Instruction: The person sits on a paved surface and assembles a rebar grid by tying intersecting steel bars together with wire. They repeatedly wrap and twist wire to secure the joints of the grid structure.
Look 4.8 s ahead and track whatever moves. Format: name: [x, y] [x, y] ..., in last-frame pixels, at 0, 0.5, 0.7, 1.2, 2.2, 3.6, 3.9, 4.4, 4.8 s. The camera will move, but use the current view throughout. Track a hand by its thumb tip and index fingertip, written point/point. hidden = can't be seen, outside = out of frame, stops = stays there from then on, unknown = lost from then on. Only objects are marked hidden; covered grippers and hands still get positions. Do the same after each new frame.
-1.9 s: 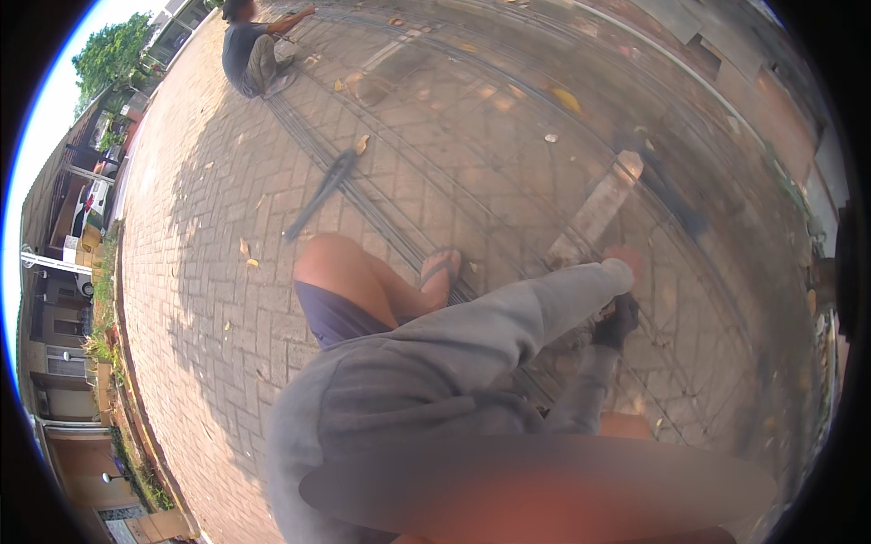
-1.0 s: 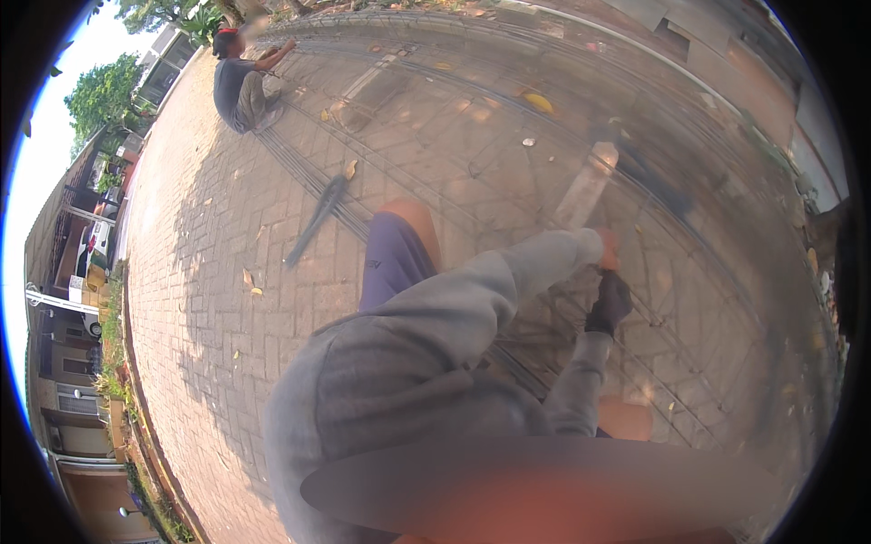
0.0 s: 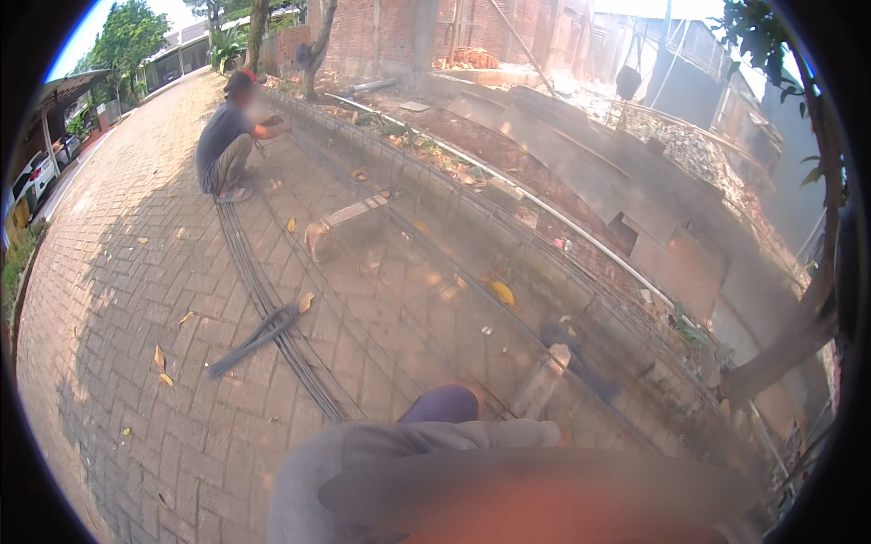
long-handled steel tying pincers: hidden [482, 500] [482, 500] [482, 500] hidden [558, 504] [556, 499] [550, 500] [563, 508]
left hand: [561, 454]/[553, 447] [556, 460]/[540, 456] [559, 458]/[544, 453] [559, 463]/[551, 458] [567, 467]/[559, 458] [541, 459]/[553, 460] stops
right hand: [545, 454]/[554, 459] [537, 488]/[536, 491] [515, 470]/[519, 474] [548, 481]/[533, 480] [577, 525]/[563, 518] outside/[565, 522] [546, 537]/[560, 516] [527, 538]/[549, 519] outside

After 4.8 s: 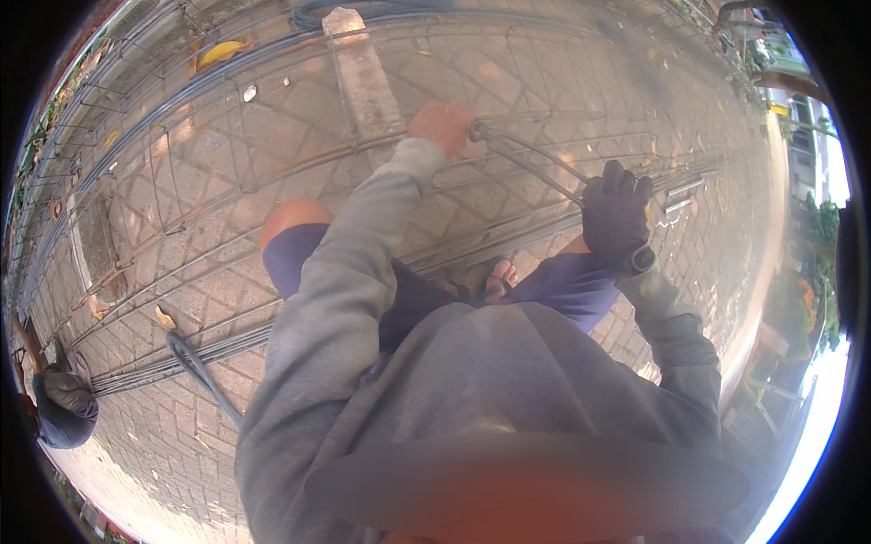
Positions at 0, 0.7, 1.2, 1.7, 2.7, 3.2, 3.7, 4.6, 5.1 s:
long-handled steel tying pincers: [533, 160] [519, 176] [512, 182] [509, 180] [490, 185] [521, 200] [464, 210] [363, 87] [371, 76]
left hand: [455, 128]/[458, 125] [519, 185]/[553, 162] [543, 207]/[546, 204] [543, 217]/[547, 214] [516, 235]/[518, 232] [522, 155]/[503, 113] [407, 192]/[406, 175] [362, 129]/[348, 126] [388, 131]/[391, 130]
right hand: [596, 202]/[602, 193] [550, 230]/[555, 231] [535, 238]/[536, 229] [541, 238]/[551, 231] [512, 254]/[506, 262] [526, 272]/[509, 282] [535, 270]/[505, 266] [389, 96]/[377, 106] [386, 105]/[376, 113]

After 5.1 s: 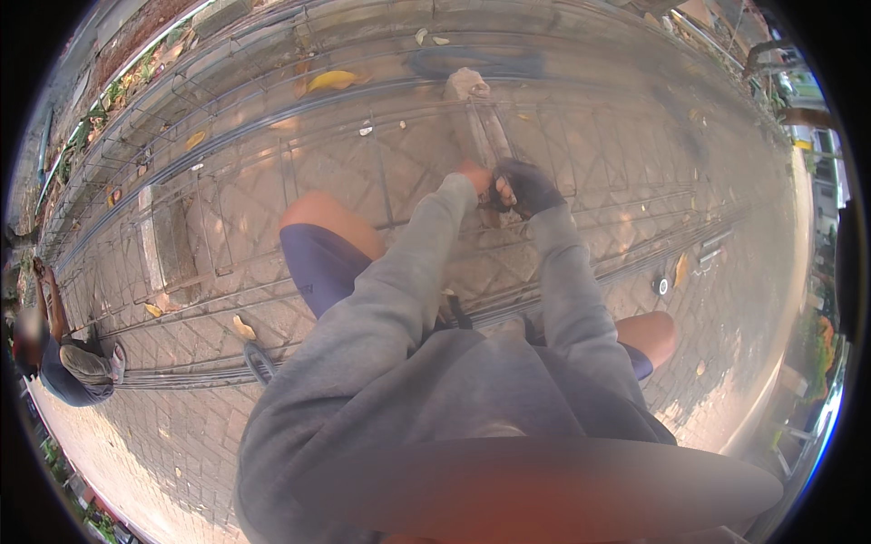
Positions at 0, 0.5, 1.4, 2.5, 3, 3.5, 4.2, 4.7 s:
long-handled steel tying pincers: [487, 136] [489, 140] [468, 221] [477, 217] [519, 139] stops
thin piece of tie wire: hidden hidden hidden hidden [454, 167] [532, 154] [455, 171] [437, 141]
left hand: [487, 183]/[486, 181] [491, 184]/[480, 182] [382, 175]/[364, 173] [396, 163]/[384, 157] [431, 156]/[454, 162] [522, 157]/[522, 162] [430, 136]/[435, 144] [426, 143]/[417, 138]
right hand: [510, 169]/[500, 175] [506, 184]/[502, 184] [489, 305]/[493, 295] [501, 280]/[502, 265] [512, 180]/[521, 159] [554, 166]/[551, 159] [493, 203]/[482, 192] [452, 166]/[454, 167]

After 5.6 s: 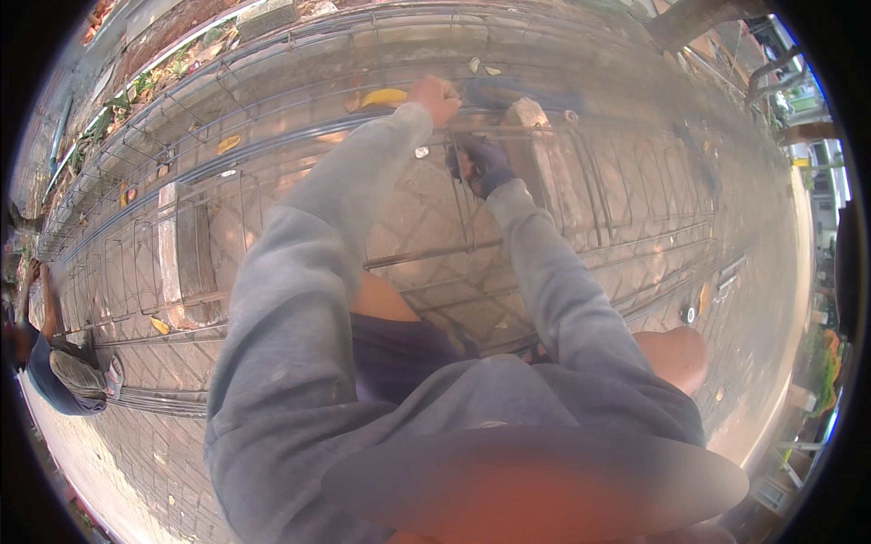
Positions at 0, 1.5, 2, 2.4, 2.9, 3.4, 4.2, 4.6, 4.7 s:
thin piece of tie wire: [455, 125] [431, 133] [437, 137] [441, 136] [435, 133] [437, 132] [431, 128] [443, 132] [444, 133]
left hand: [455, 104]/[453, 99] [416, 136]/[407, 125] [430, 152]/[429, 136] [421, 140]/[425, 121] [416, 134]/[422, 115] [442, 126]/[439, 97] [436, 115]/[428, 97] [434, 111]/[418, 81] [440, 111]/[425, 80]
right hand: [463, 139]/[461, 143] [450, 132]/[449, 138] [460, 135]/[460, 141] [463, 137]/[455, 140] [446, 142]/[449, 148] [442, 142]/[443, 145] [435, 146]/[431, 146] [457, 158]/[458, 158] [453, 147]/[460, 148]

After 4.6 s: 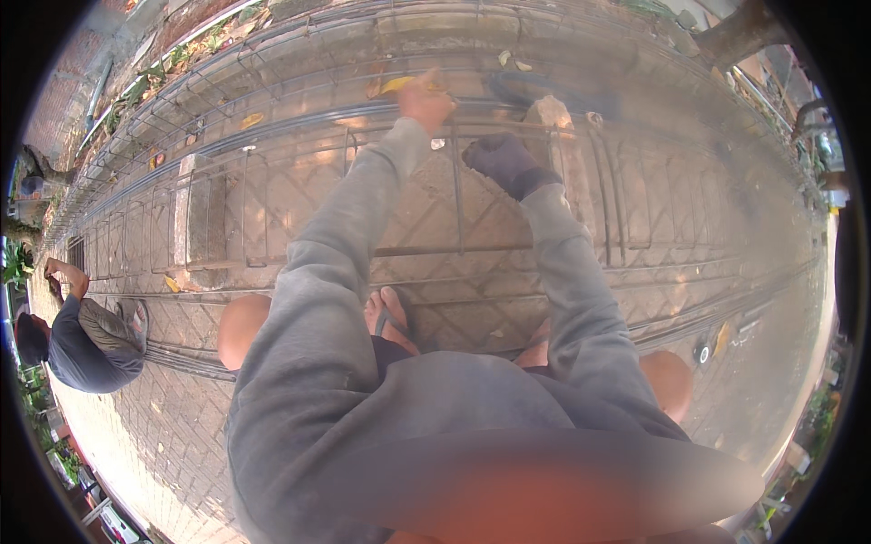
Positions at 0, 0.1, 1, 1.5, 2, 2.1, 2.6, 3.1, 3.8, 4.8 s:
long-handled steel tying pincers: [607, 184] [607, 184] [607, 184] [607, 184] [606, 170] [605, 171] [624, 136] [532, 37] [473, 36] [484, 43]
thin piece of tie wire: [456, 125] [456, 126] [466, 110] [455, 120] hidden hidden hidden hidden hidden hidden
left hand: [450, 102]/[437, 71] [455, 103]/[443, 70] [467, 110]/[433, 67] [454, 105]/[432, 94] [458, 116]/[448, 111] [451, 111]/[445, 105] [421, 116]/[417, 117] [461, 112]/[459, 99] [447, 128]/[453, 132] [447, 125]/[458, 135]
right hand: [465, 153]/[469, 154] [460, 141]/[472, 143] [467, 100]/[474, 91] [546, 73]/[558, 78] [595, 203]/[613, 194] [597, 202]/[612, 192] [629, 159]/[631, 168] [585, 24]/[541, 8] [514, 10]/[468, 26] [521, 17]/[477, 34]

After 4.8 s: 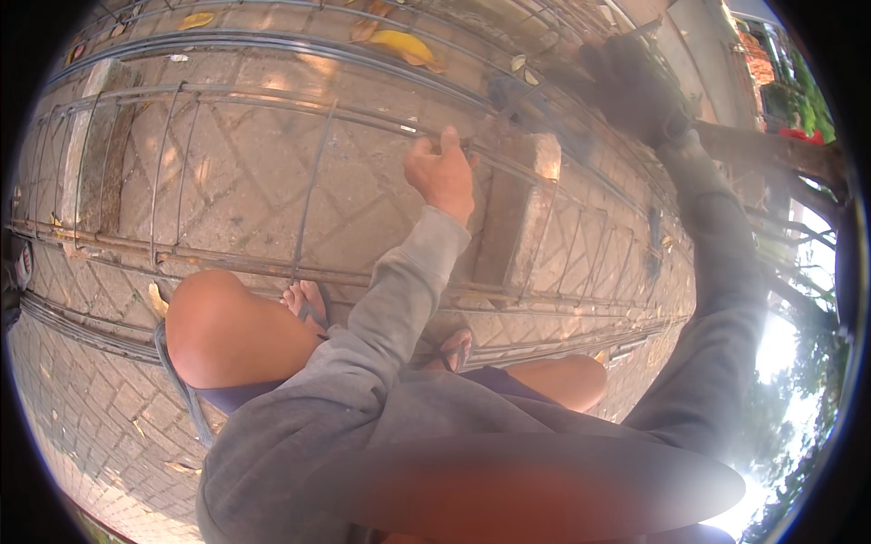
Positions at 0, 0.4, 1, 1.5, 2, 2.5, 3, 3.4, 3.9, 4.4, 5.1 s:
long-handled steel tying pincers: [555, 75] [543, 73] [543, 107] [548, 121] [578, 110] [608, 154] [583, 56] [556, 66] [585, 87] [616, 116] [657, 246]
left hand: [452, 129]/[457, 144] [450, 123]/[453, 139] [451, 124]/[453, 147] [454, 128]/[439, 138] [577, 126]/[571, 109] [597, 150]/[600, 130] [575, 88]/[567, 74] [586, 92]/[568, 59] [592, 98]/[576, 52] [604, 123]/[596, 100] [522, 41]/[506, 17]
right hand: [605, 72]/[555, 61] [583, 72]/[542, 58] [581, 92]/[600, 94] [598, 133]/[601, 115] [625, 108]/[604, 72] [638, 175]/[647, 165] [617, 55]/[603, 18] [606, 53]/[622, 35] [620, 58]/[628, 48] [613, 106]/[637, 84] [661, 208]/[655, 214]

